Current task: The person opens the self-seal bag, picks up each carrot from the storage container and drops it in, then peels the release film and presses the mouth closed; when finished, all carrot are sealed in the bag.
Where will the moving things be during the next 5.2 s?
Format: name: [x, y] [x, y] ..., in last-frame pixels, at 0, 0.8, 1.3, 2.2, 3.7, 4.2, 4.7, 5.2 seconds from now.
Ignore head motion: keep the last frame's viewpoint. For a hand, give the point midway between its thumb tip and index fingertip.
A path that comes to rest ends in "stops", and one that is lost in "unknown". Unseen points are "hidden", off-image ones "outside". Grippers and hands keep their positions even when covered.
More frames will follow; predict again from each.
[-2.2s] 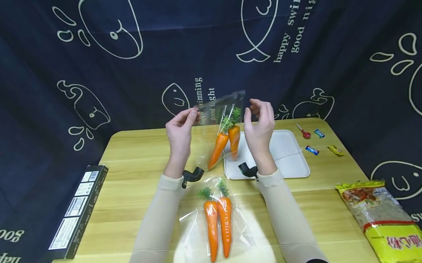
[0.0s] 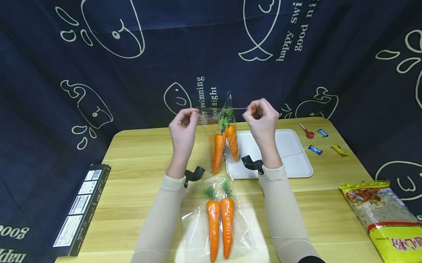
clear self-seal bag with two carrots: [221, 137] [217, 139] [213, 144] [214, 143] [219, 137] [219, 138] [221, 139] [222, 142]
thin clear release film strip: [229, 109] [270, 113] [288, 149] [284, 149] stops
left hand: [201, 111] [189, 109] [192, 109] [195, 109] [199, 111] [197, 112] [199, 114] [197, 115]
right hand: [254, 109] [305, 121] [307, 135] [297, 109] [250, 113] [249, 112] [252, 110] [253, 116]

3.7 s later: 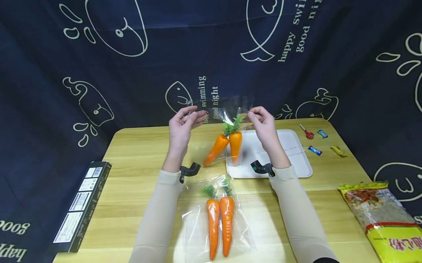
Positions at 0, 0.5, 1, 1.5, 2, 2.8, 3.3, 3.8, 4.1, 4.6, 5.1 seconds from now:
left hand: [201, 110] [199, 111] [201, 113] [199, 114] [196, 115] [214, 121] [219, 119] [217, 118] [213, 117] [209, 123] unknown
right hand: [252, 113] [250, 112] [253, 110] [254, 116] [250, 115] [243, 116] [233, 118] [235, 116] [240, 115] [248, 117] unknown

